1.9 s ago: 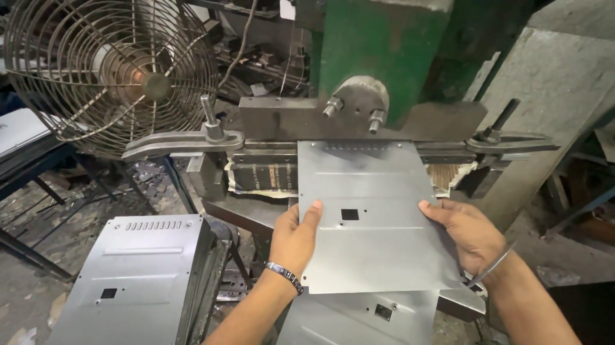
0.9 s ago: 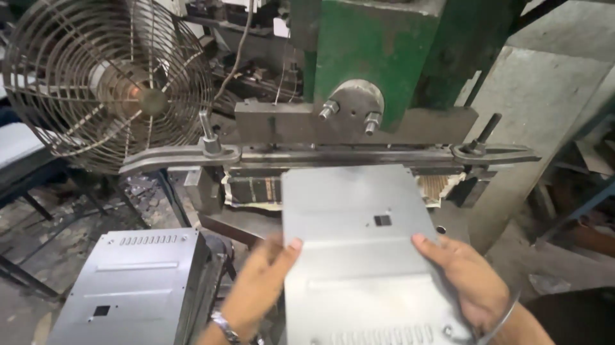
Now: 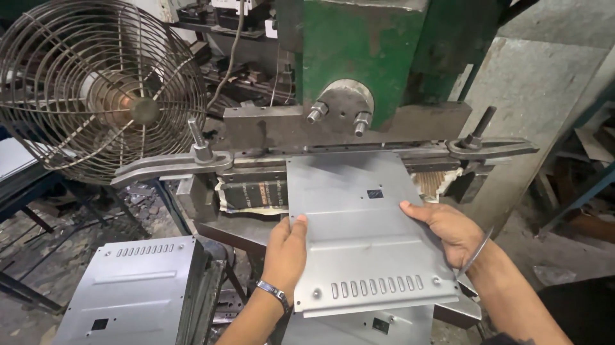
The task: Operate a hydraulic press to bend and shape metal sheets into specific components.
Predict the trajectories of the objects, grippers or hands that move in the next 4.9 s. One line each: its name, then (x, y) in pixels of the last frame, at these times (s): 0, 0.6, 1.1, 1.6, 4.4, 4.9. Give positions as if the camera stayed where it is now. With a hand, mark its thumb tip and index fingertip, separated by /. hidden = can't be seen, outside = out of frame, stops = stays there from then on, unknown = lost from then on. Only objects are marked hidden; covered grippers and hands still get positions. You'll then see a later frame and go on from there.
grey vented metal sheet: (360, 225) (359, 224) (356, 218) (361, 218) (346, 298) (346, 298)
grey vented metal sheet: (130, 305) (130, 305) (130, 305) (130, 305) (130, 305) (125, 344)
left hand: (302, 216)/(310, 222) (302, 216)/(309, 213) (304, 209)/(310, 207) (305, 207)/(298, 209) (200, 283)/(198, 280) outside

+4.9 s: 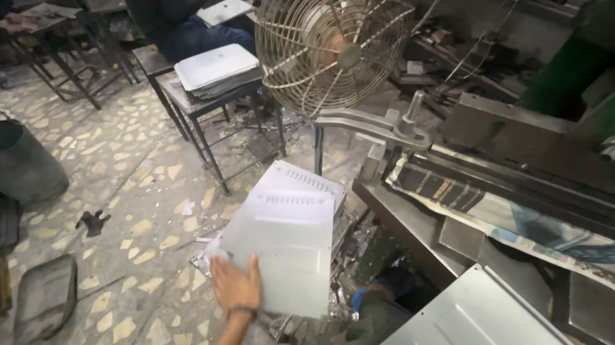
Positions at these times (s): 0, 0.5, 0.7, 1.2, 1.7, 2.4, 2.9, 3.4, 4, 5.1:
grey vented metal sheet: (279, 251) (327, 273) (494, 293) (566, 289) (564, 291) (519, 304) (545, 332) (569, 285) (573, 296) hidden
left hand: (253, 257)/(217, 256) (255, 266)/(258, 270) (409, 266)/(413, 264) (493, 259)/(491, 262) (494, 258)/(495, 261) (416, 222)/(415, 234) (481, 273)/(442, 214) (493, 269)/(493, 266) (490, 279)/(501, 276) (349, 224)/(345, 222)

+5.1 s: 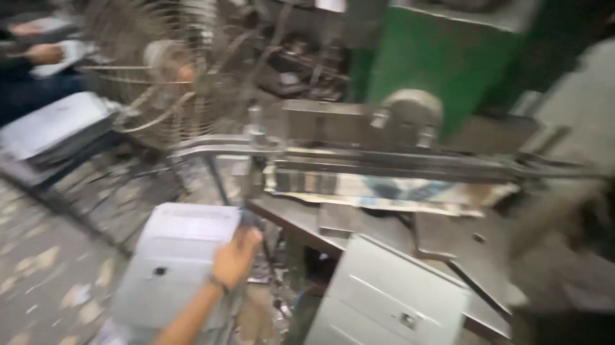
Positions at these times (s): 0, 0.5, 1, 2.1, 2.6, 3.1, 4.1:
grey vented metal sheet: (178, 268) (187, 299) (267, 271) (452, 225) (430, 219) (382, 276) (431, 224)
left hand: (254, 240)/(252, 238) (162, 324)/(116, 344) (226, 295)/(228, 289) (369, 221)/(375, 224) (376, 249)/(376, 242) (332, 232)/(307, 182) (369, 210)/(372, 212)

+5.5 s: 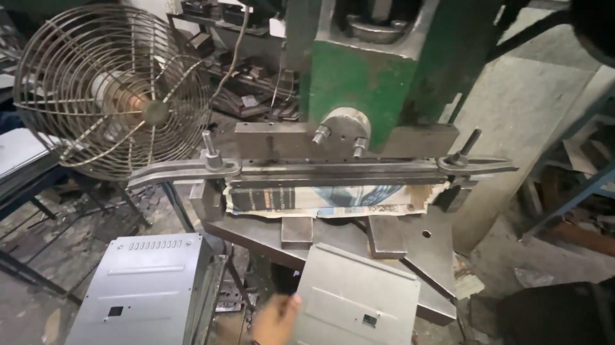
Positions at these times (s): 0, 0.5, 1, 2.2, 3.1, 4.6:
grey vented metal sheet: (358, 305) (344, 299) stops
grey vented metal sheet: (139, 297) (141, 305) outside (364, 237) (341, 277) (366, 238)
left hand: (291, 293)/(284, 295) (102, 317)/(53, 327) outside/(127, 340) (315, 235)/(319, 243) (288, 251)/(257, 234) (315, 234)/(312, 221)

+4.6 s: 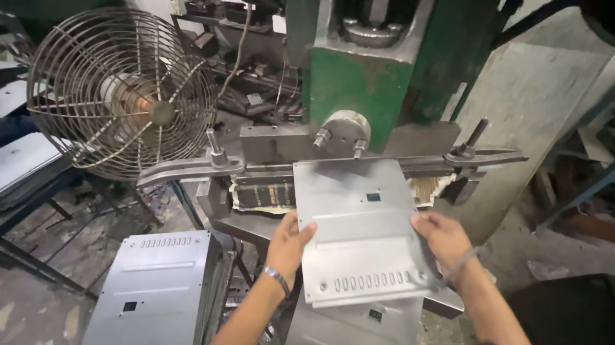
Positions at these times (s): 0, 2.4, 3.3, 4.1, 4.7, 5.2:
grey vented metal sheet: (363, 230) hidden (350, 339) stops
grey vented metal sheet: (154, 292) (338, 279) (359, 227) (358, 228) (331, 289) (357, 225)
left hand: (313, 227)/(310, 215) (247, 334)/(257, 335) (309, 232)/(310, 232) (323, 273)/(324, 260) (249, 243)/(195, 213) (312, 222)/(318, 222)
right hand: (415, 222)/(413, 225) (412, 310)/(412, 308) (403, 223)/(392, 234) (412, 212)/(434, 202) (376, 296)/(378, 294) (405, 224)/(393, 234)

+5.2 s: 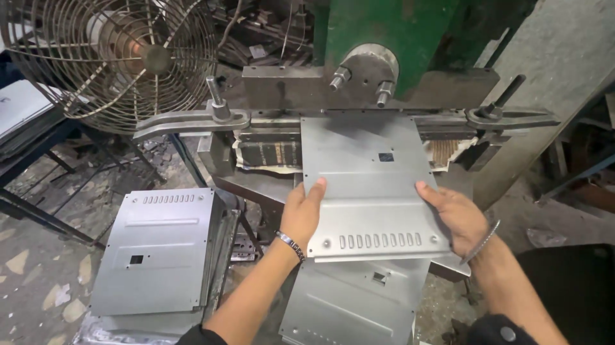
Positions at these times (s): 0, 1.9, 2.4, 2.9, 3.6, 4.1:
grey vented metal sheet: (370, 184) (393, 259) stops
grey vented metal sheet: (156, 251) (156, 251) (157, 285) (232, 245) (381, 176) (387, 183)
left hand: (322, 180)/(328, 180) (214, 211)/(216, 208) (150, 325)/(110, 330) (175, 303)/(177, 281) (325, 168)/(337, 169) (331, 188)/(332, 185)
right hand: (421, 185)/(407, 195) (430, 300)/(455, 296) unknown

